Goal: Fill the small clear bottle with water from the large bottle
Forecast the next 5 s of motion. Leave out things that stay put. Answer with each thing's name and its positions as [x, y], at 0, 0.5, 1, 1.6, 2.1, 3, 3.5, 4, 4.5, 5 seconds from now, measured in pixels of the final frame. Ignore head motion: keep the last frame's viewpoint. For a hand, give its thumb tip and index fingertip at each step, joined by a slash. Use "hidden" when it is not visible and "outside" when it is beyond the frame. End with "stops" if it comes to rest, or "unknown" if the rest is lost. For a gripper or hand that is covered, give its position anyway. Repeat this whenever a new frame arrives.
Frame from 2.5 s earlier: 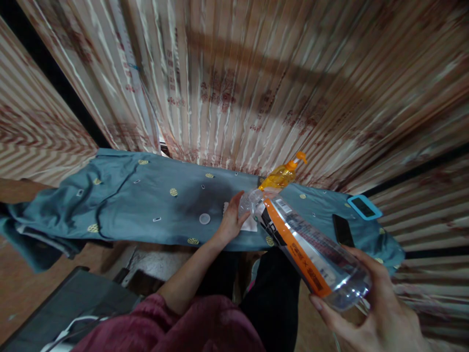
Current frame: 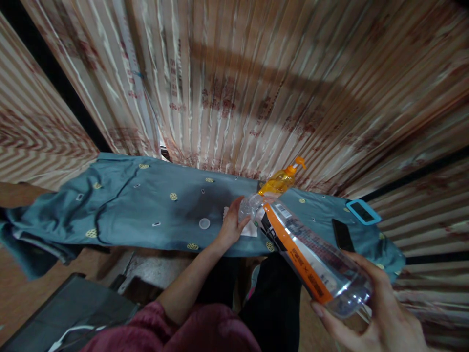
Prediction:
large clear bottle with orange label: [311, 256] [311, 256] [311, 256] [311, 255] [311, 253] [314, 253] [314, 253] [316, 251] stops
right hand: [319, 295]/[345, 255] [322, 295]/[347, 252] [321, 295]/[346, 254] [322, 294]/[346, 252] [320, 293]/[345, 251] [324, 294]/[349, 255] [325, 292]/[348, 253] [329, 292]/[350, 250] [331, 293]/[350, 248] [331, 291]/[351, 247]

